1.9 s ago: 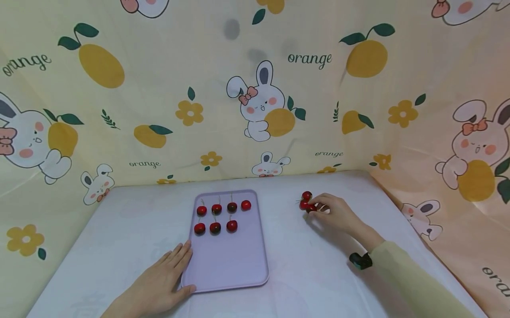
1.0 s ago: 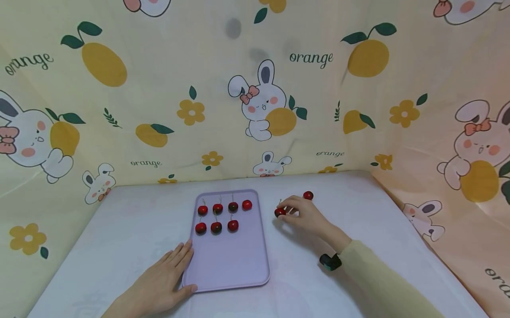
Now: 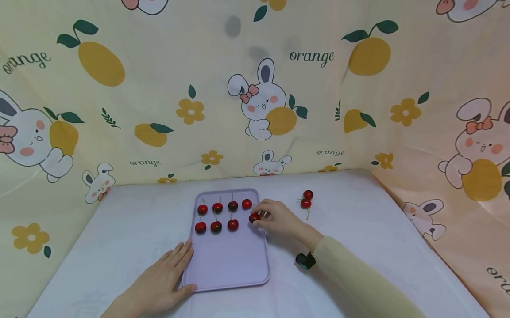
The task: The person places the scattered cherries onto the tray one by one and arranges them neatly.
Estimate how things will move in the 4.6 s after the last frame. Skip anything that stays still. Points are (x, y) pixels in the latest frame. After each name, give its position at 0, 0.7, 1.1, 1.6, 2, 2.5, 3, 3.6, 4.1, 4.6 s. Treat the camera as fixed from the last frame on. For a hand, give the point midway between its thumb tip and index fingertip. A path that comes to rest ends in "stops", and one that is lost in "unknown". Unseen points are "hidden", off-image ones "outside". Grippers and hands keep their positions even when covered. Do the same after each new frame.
right hand: (258, 219) (252, 224) (252, 225) (253, 223) (257, 217) (276, 203) (299, 194) (310, 191) (311, 192) (312, 195)

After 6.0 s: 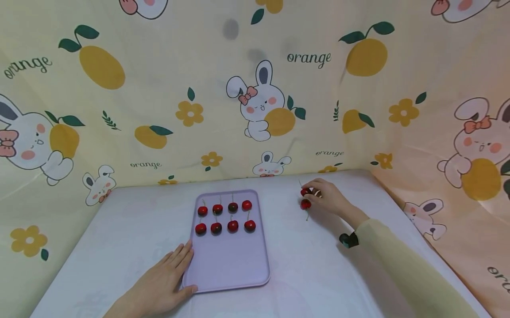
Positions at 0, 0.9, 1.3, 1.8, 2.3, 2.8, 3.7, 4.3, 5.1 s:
red cherry with stem: (306, 192) (280, 204) (261, 213) (238, 226) (218, 240) (208, 248) (202, 254) stops
right hand: (308, 193) (282, 205) (263, 215) (239, 229) (220, 242) (210, 252) (204, 258) (204, 258) (212, 244)

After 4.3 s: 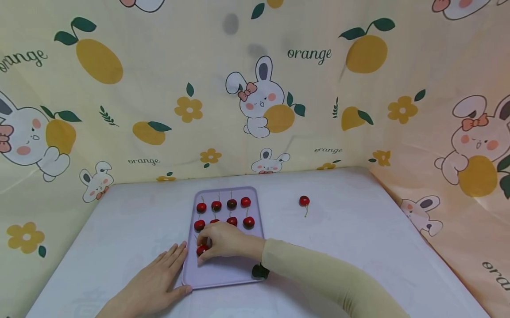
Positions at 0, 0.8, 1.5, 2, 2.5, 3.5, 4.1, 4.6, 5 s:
red cherry with stem: (304, 201) (304, 201) (304, 201) (304, 201) (304, 201) (305, 203) (305, 203) (303, 202) (293, 204)
right hand: (203, 255) (211, 240) (249, 217) (275, 206) (299, 198) (310, 201) (308, 204) (305, 203) (294, 205)

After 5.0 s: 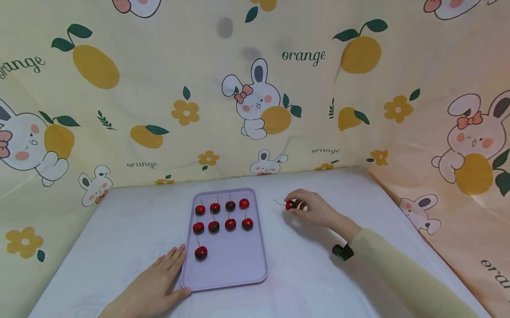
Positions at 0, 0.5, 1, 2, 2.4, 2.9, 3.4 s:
red cherry with stem: (291, 205) (274, 215) (254, 226) (224, 247) (221, 249) stops
right hand: (292, 206) (273, 217) (255, 229) (228, 249) (224, 252) stops

